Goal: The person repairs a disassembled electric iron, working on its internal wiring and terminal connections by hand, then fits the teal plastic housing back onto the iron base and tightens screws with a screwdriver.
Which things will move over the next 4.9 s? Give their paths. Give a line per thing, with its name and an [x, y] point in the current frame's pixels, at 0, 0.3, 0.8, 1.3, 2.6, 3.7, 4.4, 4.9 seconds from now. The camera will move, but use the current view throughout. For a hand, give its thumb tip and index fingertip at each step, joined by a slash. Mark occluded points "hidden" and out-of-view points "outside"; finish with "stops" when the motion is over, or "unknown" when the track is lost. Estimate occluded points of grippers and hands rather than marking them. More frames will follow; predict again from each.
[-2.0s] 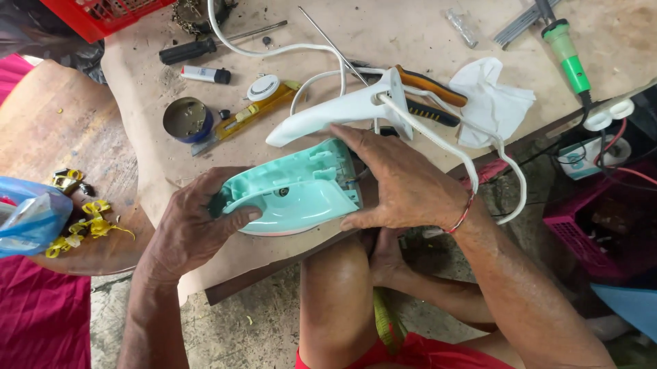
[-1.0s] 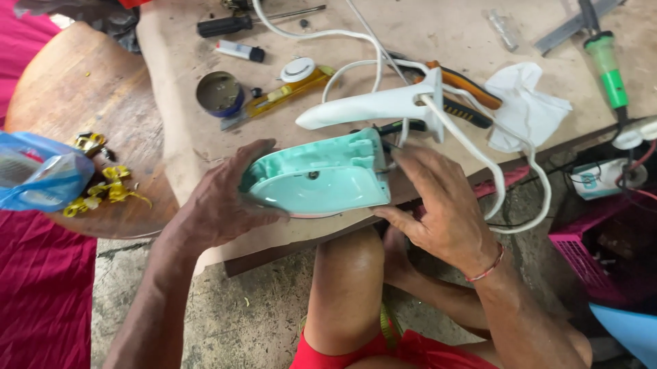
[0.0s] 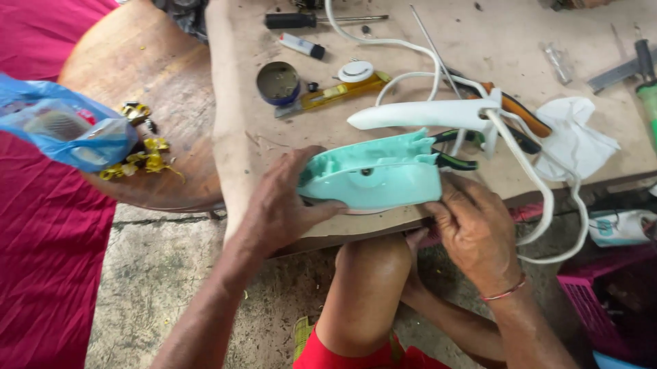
teal electric iron body: [372, 174] [376, 162] [361, 176] [361, 172] [391, 171] [398, 181] [391, 165] [391, 166]
left hand: [344, 210]/[322, 149] [336, 218]/[306, 161] [301, 204]/[294, 187] [333, 209]/[319, 161] [361, 225]/[329, 161] [335, 205]/[329, 175] [353, 219]/[325, 164] [355, 220]/[328, 156]
right hand: [426, 203]/[433, 171] [441, 182]/[447, 153] [309, 144]/[311, 101] [332, 136]/[318, 92] [462, 80]/[452, 55] [473, 135]/[442, 124] [397, 218]/[389, 205] [452, 184]/[449, 183]

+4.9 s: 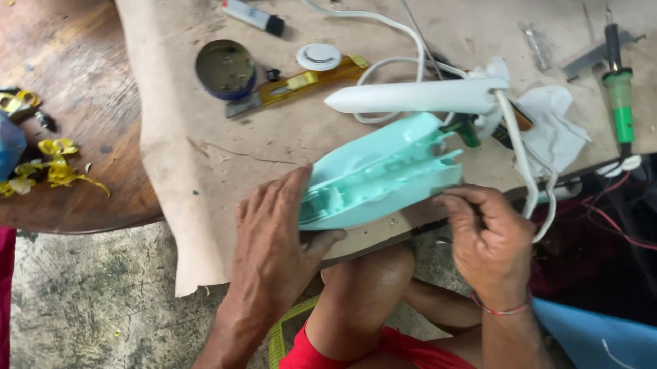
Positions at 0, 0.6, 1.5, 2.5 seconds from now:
teal electric iron body: [380, 174] [375, 176] [373, 176] [387, 193]
left hand: [342, 238]/[306, 166] [306, 238]/[287, 195] [291, 229]/[281, 205] [401, 322]/[404, 312]
right hand: [451, 196]/[447, 193] [440, 193]/[443, 187] [445, 219]/[447, 213] [408, 314]/[406, 290]

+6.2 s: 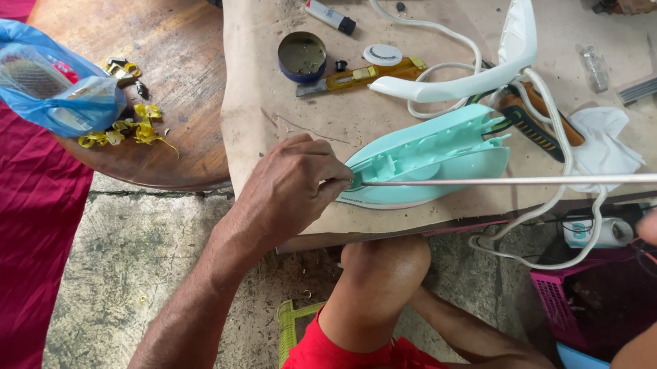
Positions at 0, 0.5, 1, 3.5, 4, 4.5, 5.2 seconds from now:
teal electric iron body: [426, 159] [421, 161] [421, 160] hidden hidden hidden [398, 167]
long screwdriver with green handle: hidden hidden [499, 160] hidden hidden hidden [436, 128]
left hand: [350, 181]/[350, 181] [351, 183]/[347, 191] [349, 183]/[339, 194] unknown

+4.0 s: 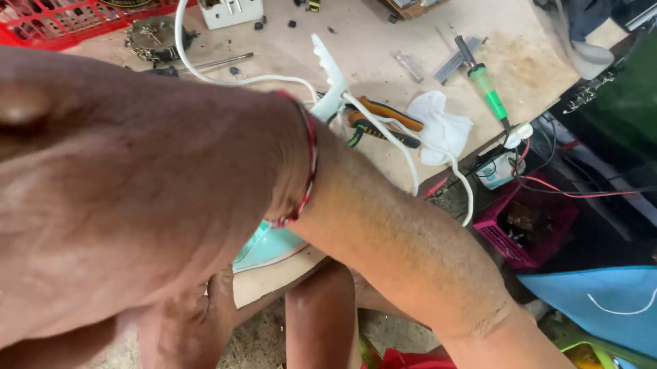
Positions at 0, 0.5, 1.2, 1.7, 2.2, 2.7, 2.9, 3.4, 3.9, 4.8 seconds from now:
teal electric iron body: hidden hidden [256, 231] [261, 228] [257, 232] [282, 232] [284, 233] [274, 230] [275, 227] [278, 235]
long screwdriver with green handle: hidden hidden [320, 155] [314, 145] [133, 253] [86, 289] [71, 328] [42, 338] [38, 331] outside
right hand: [272, 149]/[275, 129] [136, 189]/[120, 137] [275, 233]/[279, 224] [293, 204]/[308, 198] [88, 164]/[266, 146] unknown

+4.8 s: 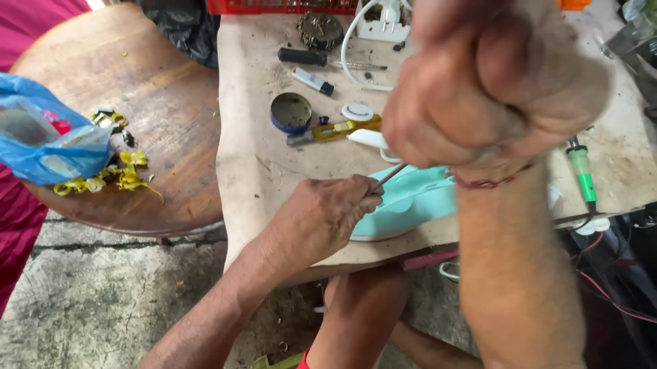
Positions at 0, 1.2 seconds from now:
teal electric iron body: [409, 203] [393, 205]
long screwdriver with green handle: [396, 170] [408, 156]
right hand: [494, 40]/[416, 29] [487, 22]/[393, 29]

